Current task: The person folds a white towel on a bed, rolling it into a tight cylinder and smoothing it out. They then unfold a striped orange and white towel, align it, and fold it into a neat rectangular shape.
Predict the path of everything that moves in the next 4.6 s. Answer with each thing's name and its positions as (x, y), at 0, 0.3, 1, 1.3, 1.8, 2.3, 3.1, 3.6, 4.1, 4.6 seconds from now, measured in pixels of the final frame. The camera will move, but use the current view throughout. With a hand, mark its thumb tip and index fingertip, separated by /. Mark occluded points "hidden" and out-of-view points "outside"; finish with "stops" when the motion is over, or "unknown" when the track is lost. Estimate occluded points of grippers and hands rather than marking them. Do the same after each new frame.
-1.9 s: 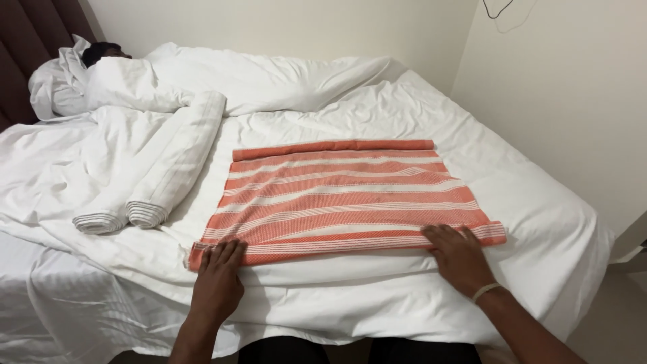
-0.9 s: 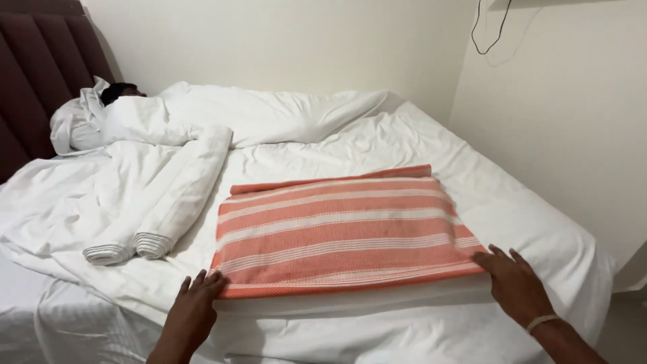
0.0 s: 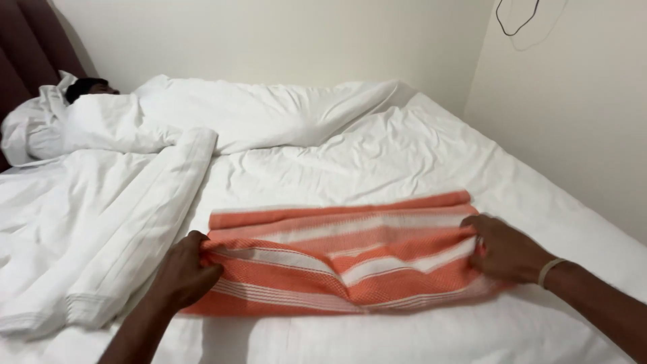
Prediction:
orange and white striped towel: (344, 258) (338, 247) (336, 126) (332, 167) (329, 228) (336, 272) (335, 284) (336, 296) (331, 284) (328, 280)
left hand: (212, 259)/(206, 243) (229, 240)/(226, 210) (219, 148)/(214, 136) (196, 212)/(206, 190) (163, 320)/(191, 294) outside/(159, 358) outside outside outside outside
right hand: (476, 252)/(465, 226) (453, 229)/(439, 194) (463, 140)/(454, 115) (486, 189)/(475, 178) (528, 302)/(499, 270) (572, 357)/(537, 320) outside/(566, 337) outside outside/(567, 361) (560, 350)/(567, 346)

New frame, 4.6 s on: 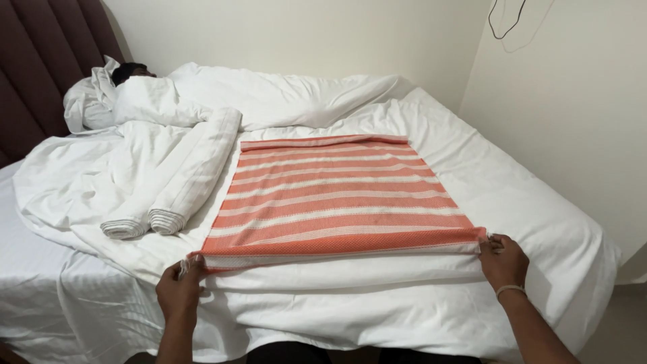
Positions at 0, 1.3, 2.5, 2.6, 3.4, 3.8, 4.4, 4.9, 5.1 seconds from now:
left hand: (199, 256)/(193, 262) (291, 268)/(277, 239) (205, 270)/(212, 233) (204, 274)/(215, 241) (204, 288)/(221, 254) (225, 283)/(227, 245) (305, 272)/(290, 242) (242, 280)/(255, 246) (214, 286)/(224, 251)
right hand: (480, 238)/(487, 240) (369, 264)/(364, 240) (485, 239)/(473, 220) (485, 244)/(472, 225) (500, 252)/(485, 238) (493, 259)/(481, 242) (399, 269)/(395, 237) (482, 265)/(471, 236) (496, 265)/(476, 241)

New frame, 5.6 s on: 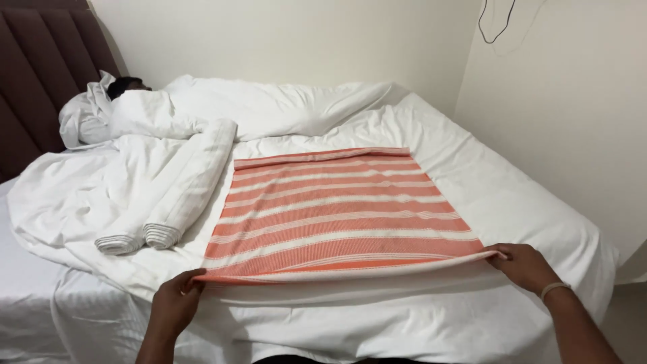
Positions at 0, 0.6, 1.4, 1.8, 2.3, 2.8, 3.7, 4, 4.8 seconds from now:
orange and white striped towel: (334, 215) (333, 203) (333, 200) (330, 197) (330, 197) (330, 197) (334, 202) stops
left hand: (198, 287)/(205, 271) (194, 264)/(190, 271) (197, 260)/(194, 270) (286, 272)/(278, 234) (302, 276)/(286, 237) (239, 276)/(246, 244) (209, 279)/(216, 251) (197, 280)/(204, 256) (187, 276)/(186, 264)
right hand: (490, 257)/(483, 252) (489, 235)/(496, 234) (489, 225)/(500, 226) (394, 242)/(393, 222) (393, 250)/(394, 223) (479, 248)/(473, 222) (491, 251)/(475, 233) (495, 250)/(480, 232) (499, 255)/(492, 238)

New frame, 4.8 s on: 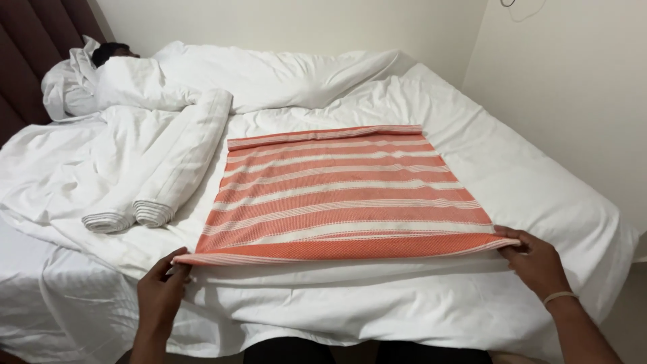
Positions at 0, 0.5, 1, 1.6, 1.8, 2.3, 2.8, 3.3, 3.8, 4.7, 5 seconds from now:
orange and white striped towel: (339, 195) (335, 186) (335, 185) (334, 181) (330, 186) (332, 185) (330, 184) (333, 186) (335, 183) (337, 194) (334, 193)
left hand: (186, 265)/(185, 252) (190, 247)/(188, 247) (199, 238)/(199, 249) (183, 238)/(187, 236) (186, 244)/(187, 248) (185, 243)/(178, 243) (184, 243)/(189, 249) (160, 239)/(159, 241) (183, 243)/(179, 247) (194, 254)/(195, 259) (179, 245)/(167, 248)
right hand: (503, 247)/(497, 229) (491, 216)/(491, 219) (481, 211)/(490, 220) (484, 199)/(499, 197) (478, 208)/(491, 205) (481, 208)/(494, 203) (477, 213)/(486, 210) (475, 217)/(485, 214) (479, 212)/(489, 208) (492, 223)/(501, 218) (499, 214)/(510, 209)

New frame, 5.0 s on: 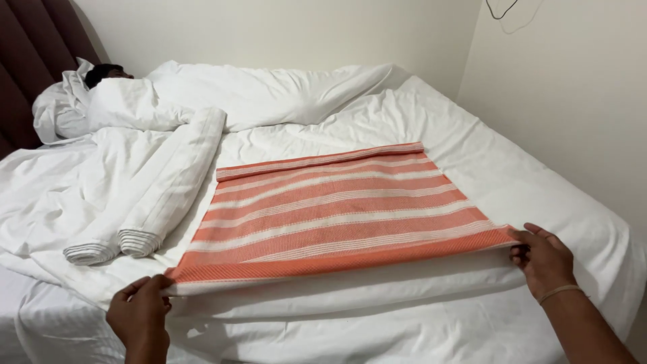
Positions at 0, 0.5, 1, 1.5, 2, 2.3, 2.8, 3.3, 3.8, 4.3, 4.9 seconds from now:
orange and white striped towel: (334, 215) (333, 221) (329, 229) (329, 229) (329, 229) (329, 229) (333, 231) (343, 230) (337, 223) (336, 218) (335, 214)
left hand: (167, 276)/(153, 280) (217, 292)/(199, 272) (283, 304)/(269, 265) (228, 318)/(211, 276) (224, 313)/(221, 265) (213, 315)/(228, 273) (200, 321)/(215, 275) (192, 313)/(200, 286) (185, 295)/(181, 291) (179, 266)/(170, 283) (204, 274)/(179, 280)
right hand: (512, 233)/(524, 227) (506, 248)/(523, 244) (362, 290)/(356, 259) (478, 272)/(476, 233) (489, 271)/(476, 243) (494, 269)/(479, 242) (517, 277)/(489, 255) (513, 268)/(504, 254) (506, 251)/(505, 251) (494, 231)/(513, 237) (495, 234)/(512, 226)

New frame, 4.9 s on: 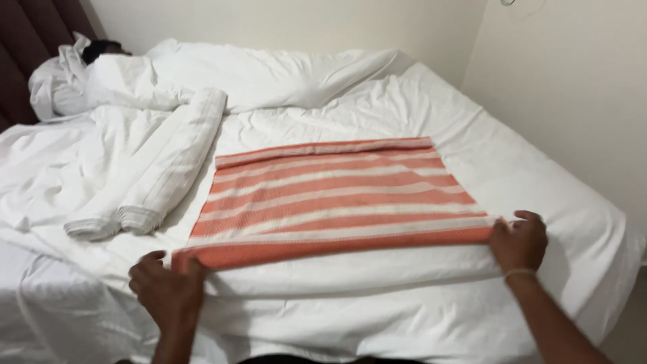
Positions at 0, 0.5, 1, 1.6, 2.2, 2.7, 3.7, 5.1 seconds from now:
orange and white striped towel: (332, 200) (327, 206) (327, 206) (327, 206) (327, 206) (327, 206) (327, 206) (330, 223)
left hand: (201, 257)/(177, 262) (282, 275)/(262, 241) (274, 280)/(254, 247) (203, 263)/(160, 261) (254, 268)/(247, 243) (224, 268)/(218, 247) (217, 276)/(207, 249) (156, 305)/(171, 277)
right hand: (488, 225)/(505, 218) (352, 266)/(352, 232) (457, 227)/(459, 209) (446, 242)/(448, 221) (367, 264)/(366, 232) (354, 238)/(357, 222) (483, 250)/(483, 225) (509, 259)/(497, 238)

